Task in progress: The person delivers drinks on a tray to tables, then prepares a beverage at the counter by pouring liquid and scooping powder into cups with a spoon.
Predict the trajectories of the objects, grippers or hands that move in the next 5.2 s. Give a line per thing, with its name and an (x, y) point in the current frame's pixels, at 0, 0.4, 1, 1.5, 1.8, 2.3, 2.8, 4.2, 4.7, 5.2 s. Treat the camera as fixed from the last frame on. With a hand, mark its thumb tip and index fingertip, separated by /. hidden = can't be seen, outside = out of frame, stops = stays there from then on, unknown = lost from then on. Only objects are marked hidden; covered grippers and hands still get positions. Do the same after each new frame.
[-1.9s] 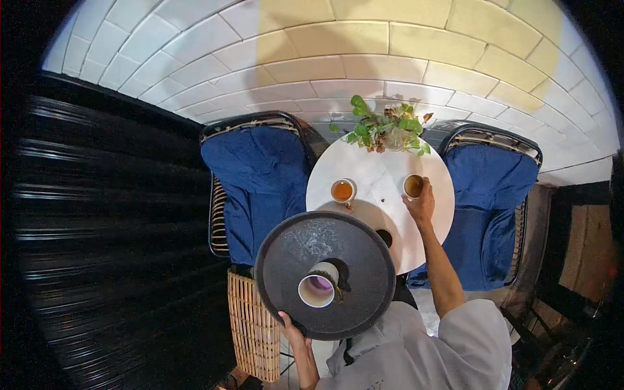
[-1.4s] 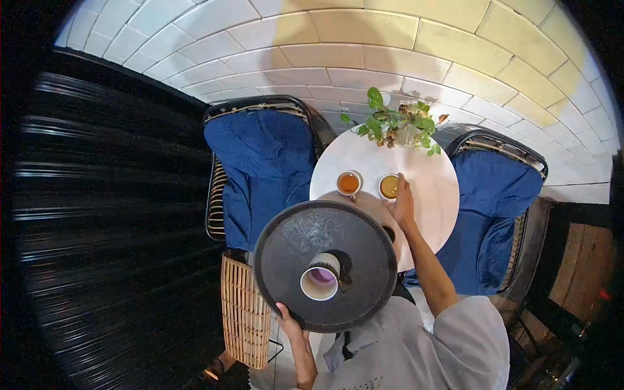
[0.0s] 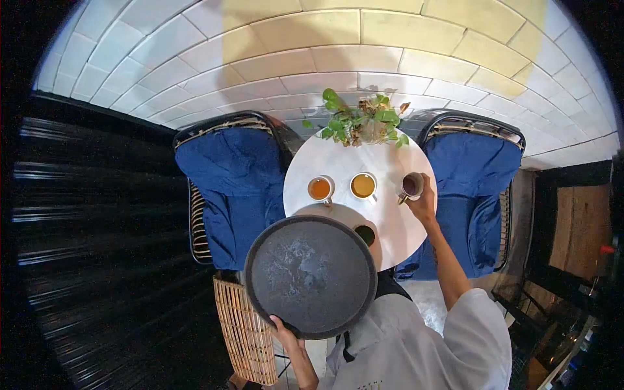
round dark serving tray: (310, 277) (315, 280) (314, 288) (326, 302) (375, 324) outside outside (470, 366) (466, 365) (490, 372)
white mug with cream interior: (363, 186) (363, 186) (363, 186) (411, 256) (438, 357) outside outside (507, 337) (513, 340) (517, 378)
mug with purple drink: (411, 185) (410, 183) (415, 205) (415, 205) (415, 205) (415, 205) (415, 205) hidden hidden hidden
left hand: (271, 315)/(271, 313) (275, 320)/(278, 314) (277, 328)/(282, 324) (279, 332)/(280, 321) (320, 335)/(318, 319) (449, 389)/(439, 371) (487, 388)/(477, 373) (469, 367)/(454, 369) (464, 368)/(449, 370) (498, 365)/(486, 359)
right hand: (400, 195)/(416, 174) (410, 194)/(420, 172) (368, 198)/(366, 205) (421, 269)/(412, 282) (437, 367)/(427, 372) outside outside (511, 332)/(509, 333) (510, 340)/(508, 341) (511, 385)/(503, 386)

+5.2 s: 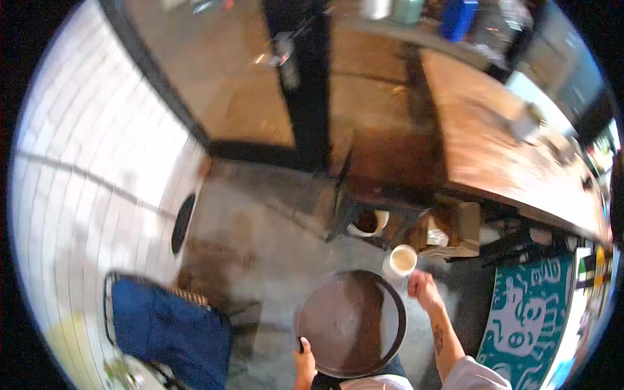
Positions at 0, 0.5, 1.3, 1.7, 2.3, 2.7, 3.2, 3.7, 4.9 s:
round dark serving tray: (350, 324) (456, 366) outside hidden hidden hidden hidden hidden (572, 347)
white mug with cream interior: (401, 260) (470, 377) outside hidden hidden hidden hidden hidden (572, 345)
left hand: (303, 337)/(298, 342) (445, 336)/(428, 328) outside unknown
right hand: (418, 270)/(412, 288) (464, 388)/outside unknown

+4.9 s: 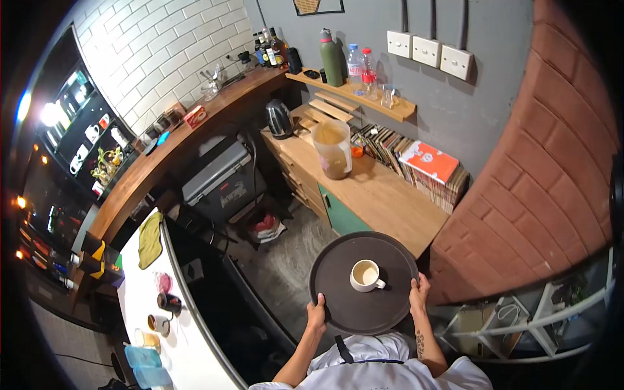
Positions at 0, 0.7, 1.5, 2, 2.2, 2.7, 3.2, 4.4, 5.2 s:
round dark serving tray: (364, 283) (384, 214) (388, 204) (382, 207) (382, 207) hidden hidden hidden hidden
white mug with cream interior: (366, 276) (385, 218) (390, 210) (324, 206) (260, 241) (193, 347) (183, 369) (177, 389) (177, 389)
left hand: (320, 292)/(325, 293) (349, 216)/(352, 225) (356, 209)/(347, 222) (307, 221)/(303, 221) (261, 246)/(239, 239) (193, 340)/(176, 350) (179, 364)/(170, 379) (185, 386)/outside (162, 325)/(150, 332)
right hand: (411, 279)/(415, 271) (422, 225)/(426, 220) (394, 215)/(396, 216) (331, 208)/(339, 208) (267, 242)/(274, 238) (183, 334)/(196, 335) (178, 360)/(189, 360) (178, 373)/(177, 370) (176, 304)/(156, 295)

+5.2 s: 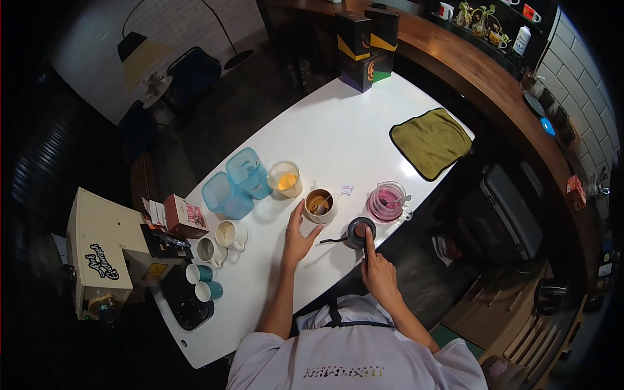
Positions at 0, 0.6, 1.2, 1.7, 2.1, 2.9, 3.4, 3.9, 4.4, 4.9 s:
black gooseneck kettle with wooden handle: (360, 232) (361, 230) (361, 232) (359, 230) (355, 224) stops
left hand: (321, 225)/(301, 200) (322, 224)/(303, 197) (319, 229)/(296, 203) (288, 245)/(273, 232) (260, 260)/(246, 254) (238, 247)/(227, 246) (229, 255)/(201, 245) (228, 249)/(193, 245) (223, 245)/(194, 240) (194, 275)/(172, 277)
right hand: (365, 264)/(372, 230) (369, 256)/(369, 222) (371, 255)/(370, 222) (369, 253)/(365, 221) (364, 247)/(360, 214) (354, 245)/(354, 214) (304, 267)/(299, 258) (240, 250)/(236, 235) (237, 240)/(237, 229) (234, 254)/(234, 247)

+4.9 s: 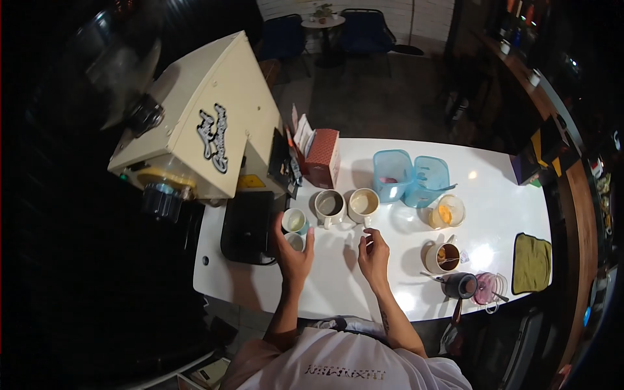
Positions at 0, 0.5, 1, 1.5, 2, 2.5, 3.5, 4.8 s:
teal paper cup with yellowish inside: (294, 221) (295, 219) (296, 224) (315, 243) (364, 258) (394, 269) (402, 268) (406, 267)
teal paper cup with white inside: (294, 242) (296, 236) (293, 240) (306, 257) (348, 266) (380, 267) (379, 266) (387, 263)
metal spoon: (445, 188) (445, 188) (445, 188) (445, 188) (445, 188) (445, 188) (445, 188) (440, 206)
left hand: (312, 232)/(282, 215) (307, 228)/(278, 215) (309, 233)/(286, 224) (325, 255)/(307, 237) (366, 273)/(363, 247) (394, 282)/(399, 256) (393, 279)/(400, 258) (423, 211)/(440, 170)
right hand: (362, 240)/(366, 232) (360, 245)/(360, 239) (366, 246)/(366, 239) (364, 255)/(365, 246) (366, 276)/(376, 246) (389, 284)/(407, 261) (404, 302)/(416, 290) (460, 251)/(469, 239)

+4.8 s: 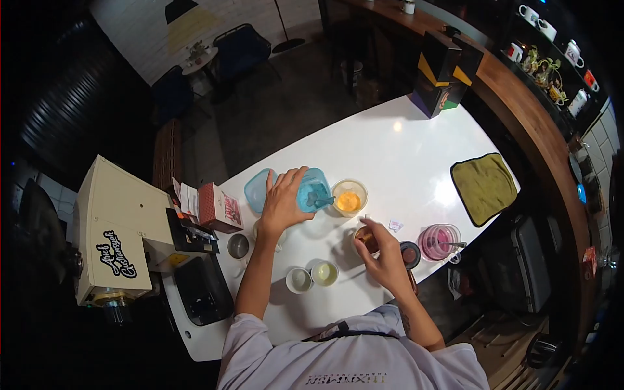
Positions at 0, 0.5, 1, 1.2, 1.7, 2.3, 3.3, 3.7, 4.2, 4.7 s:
blue plastic container with green powder: (311, 190) (314, 205) stops
metal spoon: (326, 201) (328, 213) (319, 208) (318, 210) (327, 206) (324, 209) (322, 210) (330, 217) (333, 215) (324, 215)
left hand: (311, 214)/(306, 169) (314, 225)/(312, 182) stops
right hand: (357, 240)/(363, 222) (330, 221)/(339, 225) (328, 223)/(324, 212) (328, 226)/(324, 216) (333, 228)/(329, 215) (329, 234)/(328, 219) (332, 234)/(330, 221) (347, 241)/(341, 229) (348, 239)/(344, 227) (335, 235)/(333, 224)

